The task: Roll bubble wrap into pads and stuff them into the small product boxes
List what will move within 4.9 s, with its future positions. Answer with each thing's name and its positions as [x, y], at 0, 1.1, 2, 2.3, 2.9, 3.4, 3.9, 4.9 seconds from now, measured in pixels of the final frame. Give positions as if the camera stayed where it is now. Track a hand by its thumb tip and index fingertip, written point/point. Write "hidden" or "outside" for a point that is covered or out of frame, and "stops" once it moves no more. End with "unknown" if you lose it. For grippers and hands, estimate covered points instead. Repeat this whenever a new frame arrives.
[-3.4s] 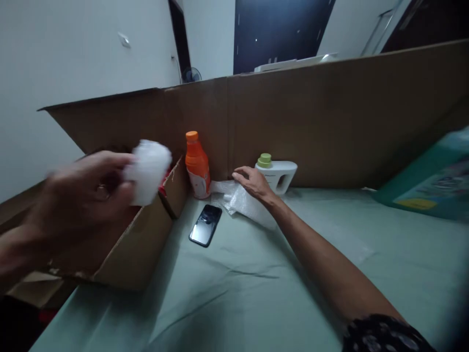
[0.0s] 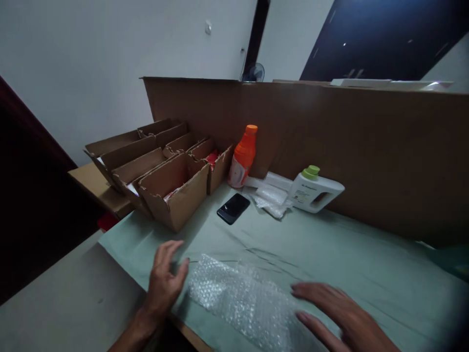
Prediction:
cardboard box with red and clear packets: [174, 192] [165, 226] [333, 249] [335, 249] [338, 249] [291, 225] stops
black smartphone: [233, 208] [233, 208] [238, 207] [230, 197] [225, 200] stops
left hand: [186, 256]/[185, 241] [163, 250]/[148, 239] [234, 218]/[228, 201] [231, 207]/[221, 193] [268, 256]/[270, 222] [236, 240]/[238, 216] [235, 276]/[242, 268] [210, 266]/[208, 264]

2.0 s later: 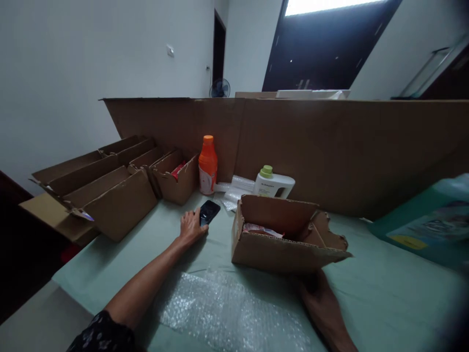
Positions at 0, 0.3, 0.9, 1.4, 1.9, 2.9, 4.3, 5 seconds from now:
cardboard box with red and clear packets: [284, 238] [286, 238] [281, 236] [242, 221] stops
black smartphone: [208, 212] [200, 204] [195, 207] stops
bubble wrap strip: [231, 315] [231, 315] [231, 315] [231, 315] [227, 312] [222, 313] [225, 322] [221, 307]
left hand: [204, 224]/[199, 208] [201, 213]/[192, 201] [232, 256]/[233, 223] [202, 246]/[204, 221] [204, 283]/[211, 273] [177, 277]/[176, 276] [201, 261]/[202, 238] [157, 293]/[160, 298]
right hand: [292, 272]/[300, 261] [293, 272]/[300, 261] [288, 271]/[293, 264] [273, 275]/[271, 262] [271, 324]/[274, 321] [269, 335]/[275, 342] [278, 281]/[276, 263] outside

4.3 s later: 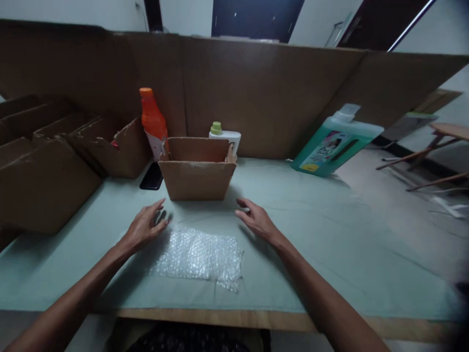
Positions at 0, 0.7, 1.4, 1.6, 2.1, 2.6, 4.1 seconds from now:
bubble wrap strip: [196, 255] [187, 242] [204, 215] [193, 243] [170, 285] [203, 233] [204, 239]
left hand: [167, 219]/[166, 199] [121, 254]/[126, 257] [164, 211]/[160, 214] [131, 235]/[130, 223] [117, 263]/[122, 249] [141, 231]/[143, 215] [153, 232]/[151, 217]
right hand: [234, 212]/[232, 201] [245, 271]/[238, 270] [238, 221]/[240, 220] [229, 237]/[232, 224] [215, 272]/[214, 271] [244, 226]/[241, 219] [244, 229]/[244, 223]

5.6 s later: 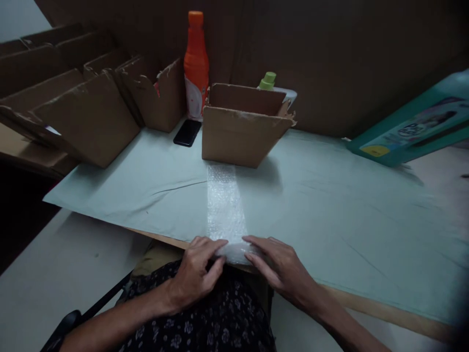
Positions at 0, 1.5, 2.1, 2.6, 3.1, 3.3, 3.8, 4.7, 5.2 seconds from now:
cardboard box with red and clear packets: [243, 125] [243, 125] [243, 125] [252, 123] [238, 160] [237, 157] [230, 149] [275, 206] [287, 181]
bubble wrap strip: [227, 220] [226, 211] [231, 217] [283, 202] [298, 161] [249, 164] [315, 188] stops
left hand: [223, 260]/[233, 245] [215, 206]/[215, 194] [224, 205]/[214, 187] [226, 121]/[237, 122] [200, 173]/[219, 170] [202, 172]/[219, 173] [194, 176]/[202, 150] [225, 204]/[218, 177] [242, 181]/[241, 164]
right hand: [253, 252]/[242, 244] [232, 222]/[228, 211] [236, 211]/[230, 202] [292, 193]/[289, 187] [287, 141]/[282, 132] [248, 157]/[256, 159] [276, 142]/[262, 136] [287, 230]/[282, 234] [294, 222]/[307, 211]

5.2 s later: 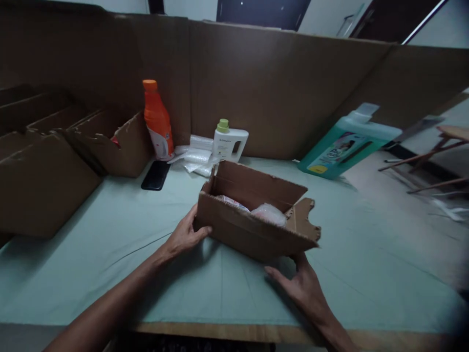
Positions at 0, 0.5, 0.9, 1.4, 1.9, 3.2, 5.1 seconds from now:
cardboard box with red and clear packets: [255, 215] [331, 207] [389, 201] hidden hidden hidden [360, 187]
left hand: [212, 228]/[210, 207] [227, 238]/[220, 206] [231, 264]/[242, 241] [235, 273]/[244, 248] [227, 315]/[235, 291] outside unknown

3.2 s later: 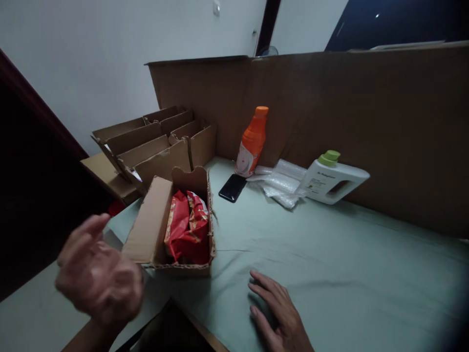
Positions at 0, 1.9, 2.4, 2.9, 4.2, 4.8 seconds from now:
cardboard box with red snack packets: [176, 223] hidden [273, 245] [288, 243] [297, 227] [297, 227]
bubble wrap strip: [289, 171] [290, 173] [412, 329] [412, 329] [302, 330] [273, 296]
right hand: [255, 306]/[247, 287] [301, 171]/[294, 170] outside [331, 311]/[323, 285] outside [275, 318]/[269, 292]

